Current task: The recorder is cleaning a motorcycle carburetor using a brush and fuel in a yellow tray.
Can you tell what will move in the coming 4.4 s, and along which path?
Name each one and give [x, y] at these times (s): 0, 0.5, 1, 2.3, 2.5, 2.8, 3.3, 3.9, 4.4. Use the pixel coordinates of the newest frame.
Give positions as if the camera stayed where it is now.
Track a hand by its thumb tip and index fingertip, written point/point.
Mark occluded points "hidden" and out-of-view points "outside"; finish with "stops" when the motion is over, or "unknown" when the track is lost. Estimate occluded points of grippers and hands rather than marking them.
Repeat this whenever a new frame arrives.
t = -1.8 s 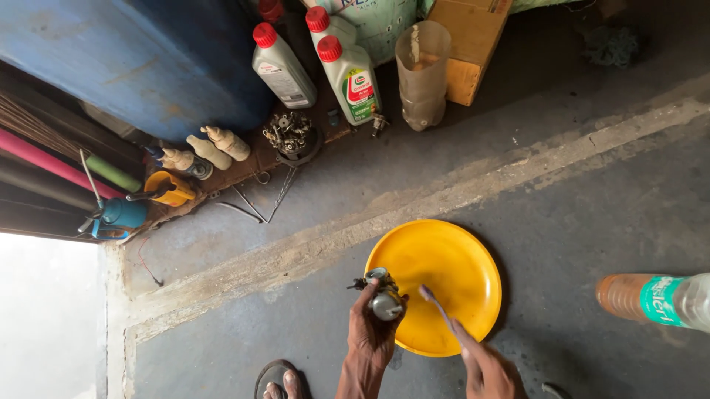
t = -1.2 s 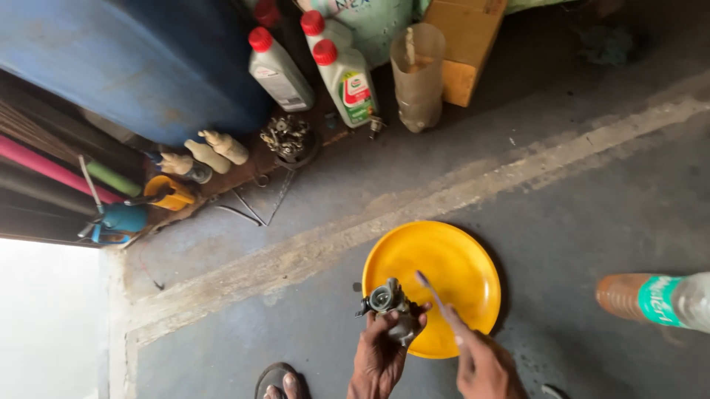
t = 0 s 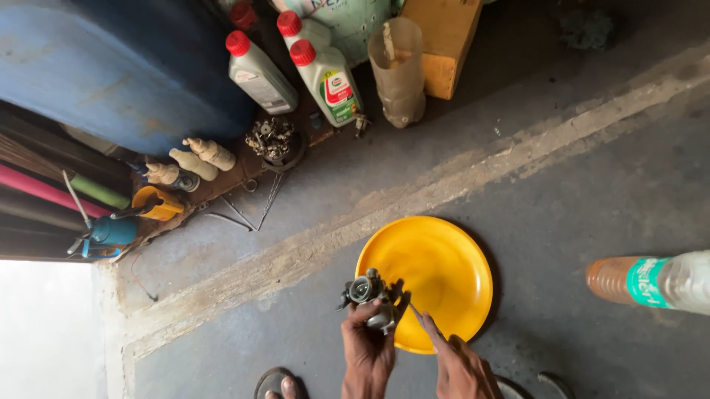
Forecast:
metal carburetor: [373, 299] [375, 311] [378, 325] [395, 301] [399, 299] [403, 304] [404, 302] [423, 314] [415, 321]
purple toothbrush: [419, 317] [478, 321] stops
plastic fuel bottle with teal label and cap: [655, 282] [655, 282] [655, 282] [579, 320] [565, 312] [562, 311] [565, 300] [596, 244] [613, 252]
left hand: [380, 305]/[369, 280] [392, 325]/[368, 297] [366, 313]/[381, 307] [415, 325]/[392, 284] [419, 324]/[390, 273] [422, 334]/[408, 280] [431, 334]/[413, 289] [448, 344]/[428, 297] [433, 345]/[420, 300]
right hand: [446, 354]/[432, 309] outside/[550, 393] outside/[701, 395] [655, 276]/[589, 270] [634, 265]/[571, 270] [621, 332]/[590, 279] [629, 312]/[616, 267] outside/[628, 193] [704, 219]/[587, 209]

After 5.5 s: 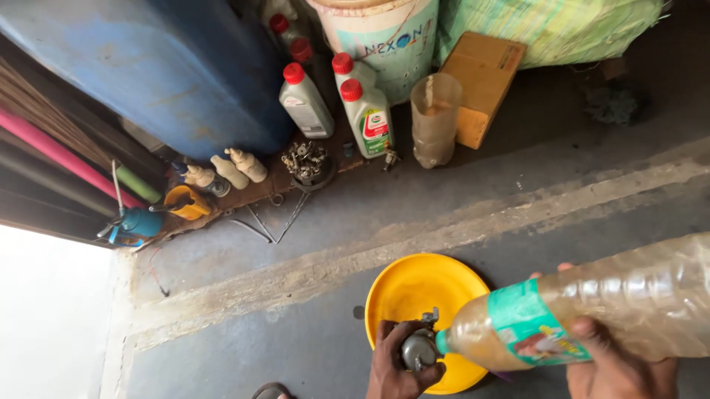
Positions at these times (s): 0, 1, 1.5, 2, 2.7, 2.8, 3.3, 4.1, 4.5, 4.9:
metal carburetor: [420, 345] [420, 337] [405, 327] [411, 323] [438, 318] [441, 317] [418, 315] [418, 315] [418, 315] hidden
plastic fuel bottle with teal label and cap: [577, 314] [570, 305] [621, 359] [575, 358] [574, 356] [570, 357] [516, 356] outside outside outside
left hand: [438, 367]/[422, 325] [438, 359]/[426, 323] [418, 344]/[402, 315] [430, 336]/[410, 312] [451, 336]/[439, 294] [465, 332]/[452, 292] [485, 380]/[484, 339] unknown
right hand: [573, 323]/[608, 269] [591, 301]/[609, 261] [698, 374]/[643, 362] outside/[585, 391] [616, 353]/[578, 348] [608, 351]/[575, 345] [628, 384]/[607, 372] outside/[357, 362] outside/[385, 324] [438, 306]/[430, 270]

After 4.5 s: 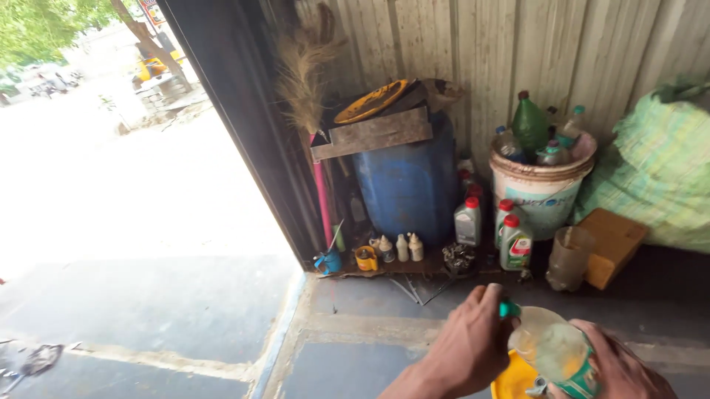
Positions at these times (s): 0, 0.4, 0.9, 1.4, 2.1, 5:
plastic fuel bottle with teal label and cap: [557, 351] [556, 358] [556, 367] [551, 367] [553, 365] hidden
left hand: [512, 322]/[497, 308] [522, 337]/[502, 326] [508, 351]/[519, 327] [500, 337]/[502, 328] [503, 339]/[510, 328] unknown
right hand: [554, 381]/[575, 321] [586, 354]/[581, 331] [589, 374]/[579, 343] outside/[575, 336] outside/[576, 337] [371, 272]/[368, 271]

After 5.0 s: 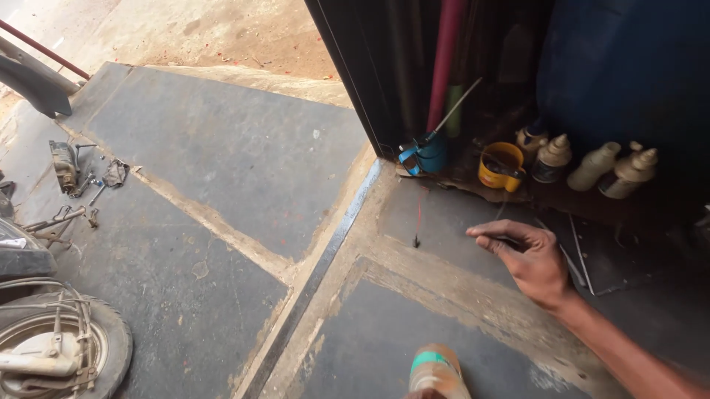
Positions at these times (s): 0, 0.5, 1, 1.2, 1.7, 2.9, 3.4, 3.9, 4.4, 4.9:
thin metal wire: [495, 236] outside outside outside hidden hidden hidden hidden hidden hidden
right hand: [482, 240]/[476, 233] outside outside outside outside outside outside outside outside outside

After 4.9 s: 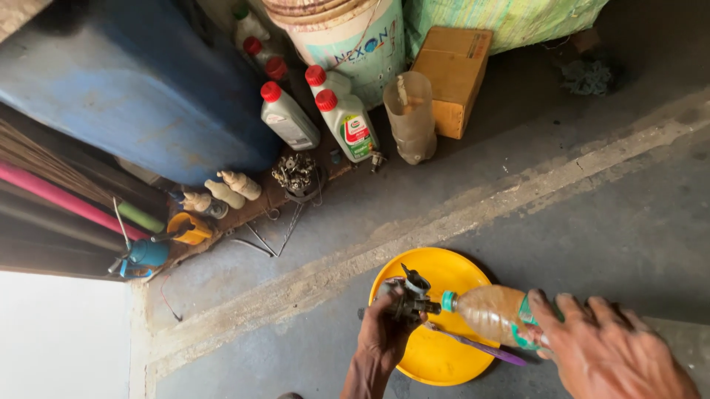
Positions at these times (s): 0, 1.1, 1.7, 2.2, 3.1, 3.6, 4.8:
plastic fuel bottle with teal label and cap: [549, 324] [561, 313] [555, 310] [559, 302] [559, 307] [552, 312] [547, 312]
left hand: [396, 289]/[404, 281] [385, 279]/[405, 282] [366, 276]/[404, 278] [386, 283]/[405, 278] [371, 269]/[405, 271] [378, 270]/[406, 275] [376, 288]/[400, 279]
right hand: [555, 337]/[551, 289] [578, 341]/[559, 285] [564, 335]/[553, 279] [577, 322]/[568, 264] [593, 329]/[563, 271] [571, 341]/[545, 281] [578, 345]/[547, 278]

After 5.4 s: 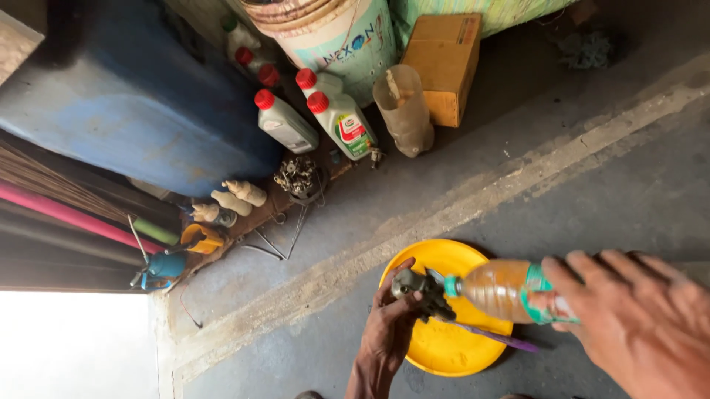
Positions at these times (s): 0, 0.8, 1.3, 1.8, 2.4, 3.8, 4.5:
metal carburetor: [419, 293] [412, 296] [422, 297] [404, 300] [411, 300] stops
plastic fuel bottle with teal label and cap: [560, 294] [557, 303] [564, 275] [573, 268] [561, 295] [538, 263] [548, 258]
left hand: [417, 292]/[413, 261] [389, 277]/[408, 264] [403, 276]/[405, 268] [378, 273]/[413, 272] [389, 270]/[418, 275] [392, 266]/[413, 269] [386, 270]/[420, 266]
right hand: [572, 308]/[556, 249] [576, 334]/[544, 281] [587, 310]/[559, 233] [595, 311]/[555, 231] [557, 339]/[529, 276] [528, 299]/[504, 241] [554, 287]/[514, 228]

